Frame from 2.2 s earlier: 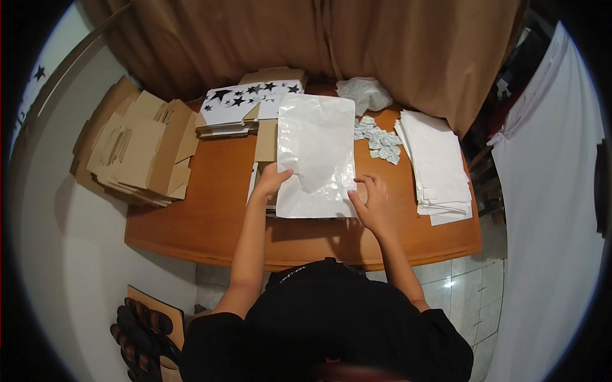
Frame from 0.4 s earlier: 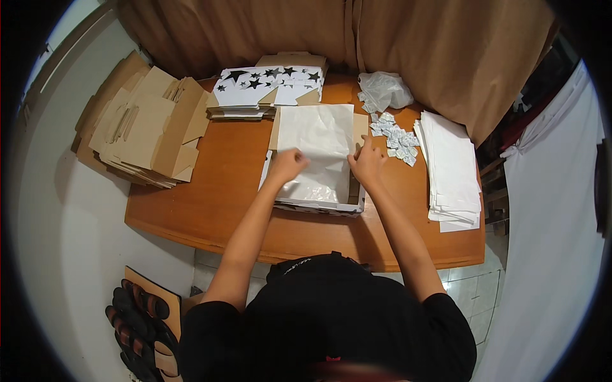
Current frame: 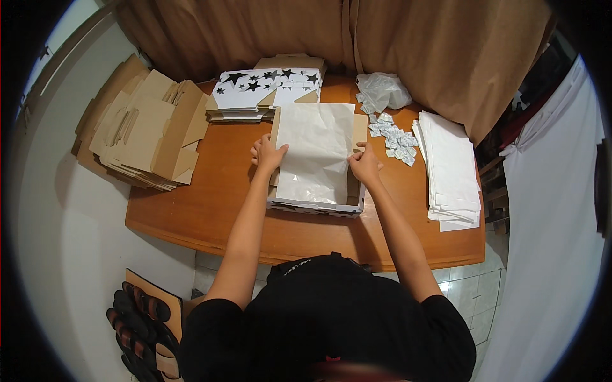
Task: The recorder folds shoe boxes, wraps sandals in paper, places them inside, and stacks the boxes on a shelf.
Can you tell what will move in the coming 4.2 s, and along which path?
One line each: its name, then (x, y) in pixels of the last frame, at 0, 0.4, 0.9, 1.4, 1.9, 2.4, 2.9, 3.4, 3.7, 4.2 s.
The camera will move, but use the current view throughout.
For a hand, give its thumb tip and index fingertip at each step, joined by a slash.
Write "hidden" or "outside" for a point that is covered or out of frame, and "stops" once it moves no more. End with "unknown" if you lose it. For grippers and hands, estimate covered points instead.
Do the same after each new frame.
left hand: (287, 148)/(270, 136) (285, 147)/(270, 136) (313, 171)/(315, 145) (311, 176)/(310, 148) (244, 214)/(232, 198) (168, 302)/(157, 298) (158, 348)/(153, 361) (157, 357)/(153, 367) outside outside
right hand: (352, 159)/(358, 146) (357, 161)/(362, 148) (340, 168)/(341, 146) (342, 176)/(344, 151) (268, 198)/(264, 173) (181, 299)/(168, 289) (171, 341)/(160, 336) (150, 353)/(143, 353) (150, 370)/(144, 371) outside

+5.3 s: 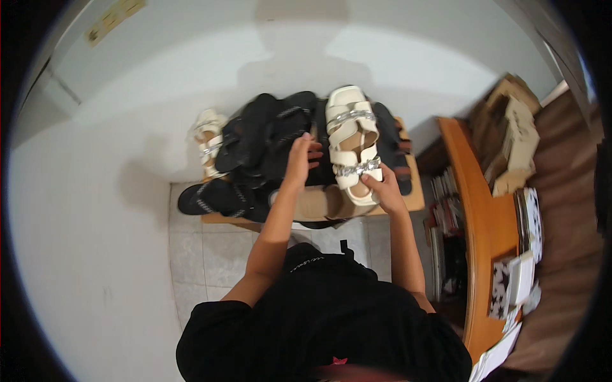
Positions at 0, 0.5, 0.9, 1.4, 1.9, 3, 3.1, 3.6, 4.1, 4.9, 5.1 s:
pair of cream sandals with jeweled straps: (353, 145) (457, 243) (487, 263) (513, 276) (510, 293) (501, 286) stops
left hand: (308, 135)/(316, 140) (453, 193)/(459, 191) (494, 223)/(497, 228) (518, 247)/(520, 246) (505, 273)/(510, 264) (500, 300)/(508, 292) (501, 303)/(510, 295) (500, 299)/(513, 289) (504, 295)/(514, 285) (516, 267)/(517, 254) (515, 266)/(519, 253)
right hand: (361, 178)/(362, 163) (473, 266)/(475, 250) (488, 287)/(488, 285) (511, 298)/(514, 304) (514, 310)/(518, 312) (509, 306)/(510, 305) (509, 311)/(510, 310) (506, 313)/(509, 315) (511, 314)/(512, 313) (514, 295)/(516, 300) (512, 293)/(513, 299)

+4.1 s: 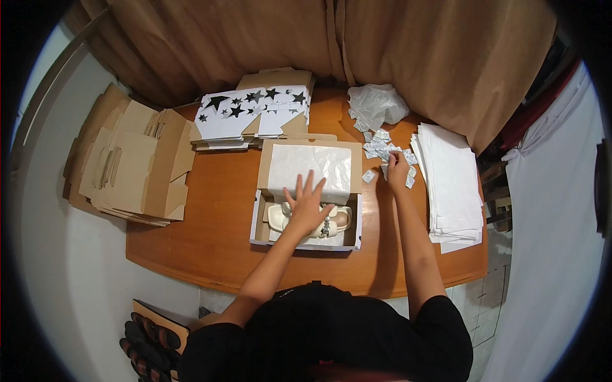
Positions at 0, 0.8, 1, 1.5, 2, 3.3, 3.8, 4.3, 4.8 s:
white wrapping paper sheet: (309, 177) (310, 175) (309, 175) (310, 186) (305, 211) (308, 216) (311, 211) (307, 220) (306, 221)
left hand: (329, 208)/(321, 179) (288, 175)/(274, 162) (288, 173)/(273, 159) (273, 184)/(266, 168) (265, 203)/(267, 200) (282, 221)/(266, 197) (279, 215)/(263, 193) (268, 225)/(265, 205) (275, 226)/(270, 217)
right hand: (389, 155)/(389, 151) (343, 176)/(357, 162) (339, 176)/(356, 164) (344, 190)/(343, 188) (347, 205)/(345, 201) (350, 204)/(358, 190) (347, 208)/(356, 188) (347, 224)/(349, 206) (340, 230)/(340, 229)

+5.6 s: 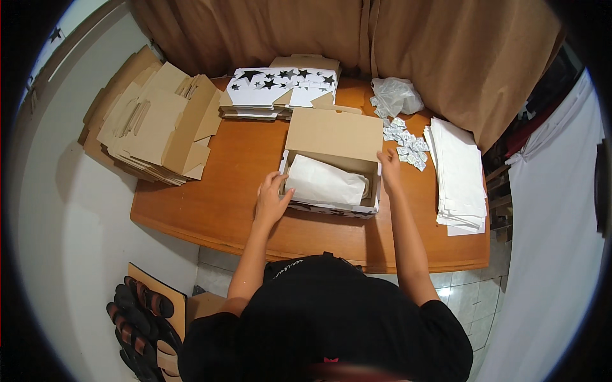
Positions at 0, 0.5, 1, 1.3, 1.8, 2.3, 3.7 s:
left hand: (294, 190)/(288, 178) (293, 191)/(288, 183) (316, 217)/(311, 205) (311, 222)/(315, 211) (308, 221)/(315, 211) (313, 217)/(315, 210) (316, 210)/(319, 206)
right hand: (378, 152)/(387, 149) (381, 175)/(379, 168) (361, 213)/(366, 199) (348, 212)/(361, 196) (348, 213)/(353, 199) (350, 216)/(351, 204) (327, 210)/(328, 206)

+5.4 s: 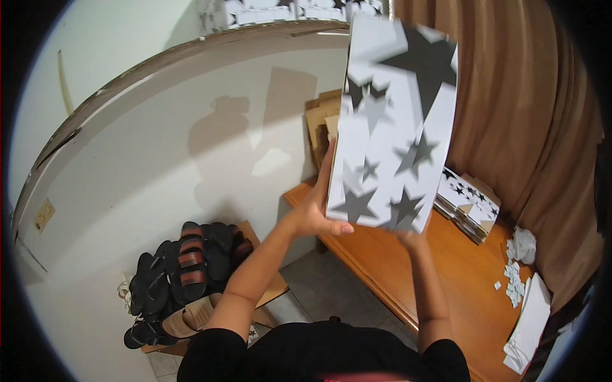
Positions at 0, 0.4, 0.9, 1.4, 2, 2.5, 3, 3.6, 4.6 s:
star-patterned shoe box: (392, 126) outside hidden hidden hidden hidden hidden hidden hidden
left hand: (352, 234)/(333, 158) outside outside outside outside outside outside unknown
right hand: (382, 220)/(410, 185) outside unknown

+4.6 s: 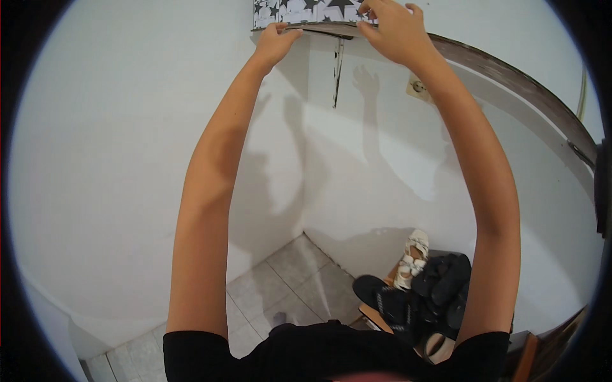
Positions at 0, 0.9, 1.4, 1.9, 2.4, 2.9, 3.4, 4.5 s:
stack of star-patterned shoe boxes: (320, 10) (343, 10) (339, 9) (350, 10) (363, 11) (363, 12) (359, 12) (343, 11)
left hand: (302, 33)/(284, 26) (303, 12)/(292, 16) (313, 16)/(293, 15) (323, 17)/(307, 17) (327, 2)/(328, 2) outside/(333, 1) (307, 2)/outside (286, 13)/(273, 8)
right hand: (366, 23)/(371, 11) (335, 6)/(353, 10) (327, 5)/(340, 13) (344, 10)/(349, 13) outside/(354, 8) (334, 1)/(346, 10) outside/(356, 9) (318, 1)/(340, 7)

